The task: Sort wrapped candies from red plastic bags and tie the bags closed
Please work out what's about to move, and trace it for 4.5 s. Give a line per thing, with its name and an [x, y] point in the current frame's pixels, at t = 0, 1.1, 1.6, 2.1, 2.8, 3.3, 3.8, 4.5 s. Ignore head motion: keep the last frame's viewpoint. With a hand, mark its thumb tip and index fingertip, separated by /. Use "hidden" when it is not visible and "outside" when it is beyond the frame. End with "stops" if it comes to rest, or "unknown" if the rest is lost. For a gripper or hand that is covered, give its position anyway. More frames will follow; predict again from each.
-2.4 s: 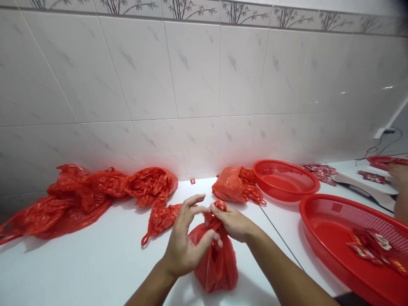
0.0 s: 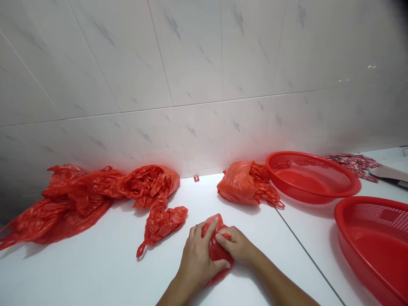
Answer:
red plastic bag: hidden hidden hidden hidden hidden [141, 175] [185, 148] [234, 232]
red bag stuffed with bags: [152, 184] [152, 184] [152, 184] [152, 184] [152, 184] [153, 190] [167, 192] [167, 192]
right hand: [215, 236]/[229, 247] [233, 216]/[229, 211] [231, 220]/[228, 217] [228, 219]/[228, 218] [230, 211]/[230, 213] [230, 212]/[230, 215] [235, 206]/[229, 209] [234, 216]/[233, 212]

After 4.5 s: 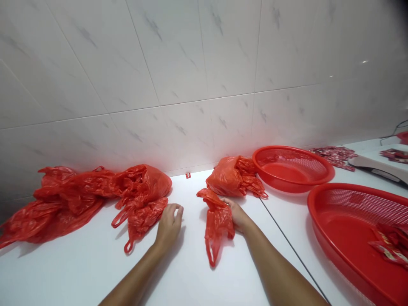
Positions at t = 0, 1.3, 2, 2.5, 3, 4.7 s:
red plastic bag: [217, 223] [204, 222] [195, 237] [209, 234] [197, 226] [206, 235]
left hand: [183, 211]/[183, 214] [201, 223]/[200, 213] [160, 227]/[168, 225] [196, 252]/[203, 247] [210, 245]/[214, 236] [192, 251]/[196, 236]
right hand: [217, 208]/[217, 205] [205, 223]/[208, 216] [220, 216]/[214, 208] [225, 213]/[218, 206] [208, 237]/[200, 236] unknown

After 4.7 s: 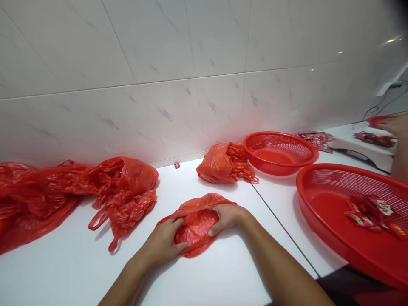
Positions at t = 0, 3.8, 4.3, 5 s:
red plastic bag: [198, 224] [199, 234] [199, 236] [189, 230]
handful of red wrapped candies: hidden hidden [275, 195] [220, 200]
left hand: [184, 242]/[187, 227] [188, 249]/[197, 221] [188, 252]/[198, 226] [188, 248]/[191, 211]

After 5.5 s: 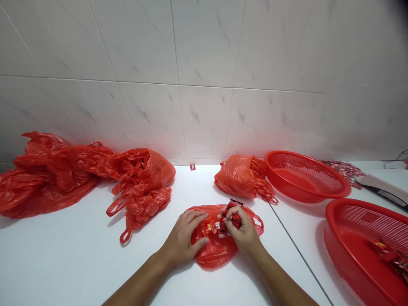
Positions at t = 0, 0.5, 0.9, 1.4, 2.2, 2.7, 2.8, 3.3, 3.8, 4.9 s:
handful of red wrapped candies: [229, 218] [237, 214] [234, 215] [235, 211] [210, 227] [210, 227] [210, 227] [210, 227] [216, 225] hidden
left hand: [206, 240]/[209, 217] [203, 227]/[207, 221] [202, 229]/[206, 218] [204, 232]/[208, 221] outside/[257, 297] outside/[248, 299] [230, 271]/[242, 262] [182, 229]/[180, 214] [138, 215]/[139, 194] [201, 227]/[195, 224]
right hand: [224, 219]/[226, 220] [229, 214]/[234, 216] [236, 216]/[235, 206] [236, 213]/[240, 197] [224, 240]/[211, 229] [250, 208]/[247, 199] [250, 204]/[248, 195] [242, 212]/[254, 219] [272, 207]/[257, 198] [243, 212]/[242, 191]

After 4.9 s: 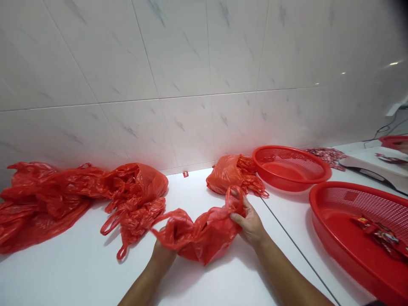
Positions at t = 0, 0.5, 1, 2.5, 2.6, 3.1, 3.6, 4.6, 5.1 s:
red plastic bag: [203, 235] [201, 241] [204, 252] [208, 273] [209, 274] [207, 269] [211, 272] [212, 258] [208, 263]
left hand: [193, 231]/[187, 229] [175, 218]/[177, 216] unknown
right hand: [229, 210]/[230, 190] [230, 259]/[215, 229] [224, 214]/[215, 229] [193, 264]/[194, 235] [193, 260]/[193, 230] [207, 224]/[208, 249] [213, 212]/[203, 234] [214, 233]/[208, 235] [207, 243]/[195, 234]

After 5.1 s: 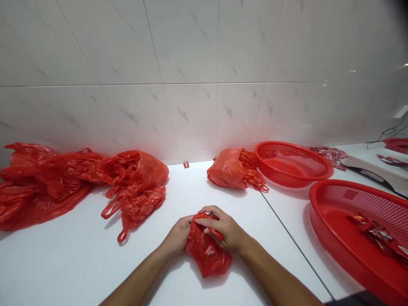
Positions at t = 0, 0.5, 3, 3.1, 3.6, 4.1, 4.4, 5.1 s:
red plastic bag: [209, 249] [205, 202] hidden hidden hidden hidden hidden hidden
crumpled red plastic bag: [142, 207] [142, 207] [142, 207] [142, 207] [212, 215] [204, 200] [201, 208] [213, 224]
left hand: [207, 225]/[207, 230] [178, 200]/[176, 211] [54, 275]/[58, 256] [133, 232]/[129, 214] [205, 225]/[210, 213] [174, 196]/[174, 205] [183, 205]/[185, 210] [201, 233]/[210, 218]
right hand: [206, 231]/[194, 223] [245, 189]/[234, 196] [216, 221]/[214, 217] [216, 221]/[214, 217] [220, 222]/[216, 206] [227, 199]/[227, 196] [217, 216]/[227, 185] unknown

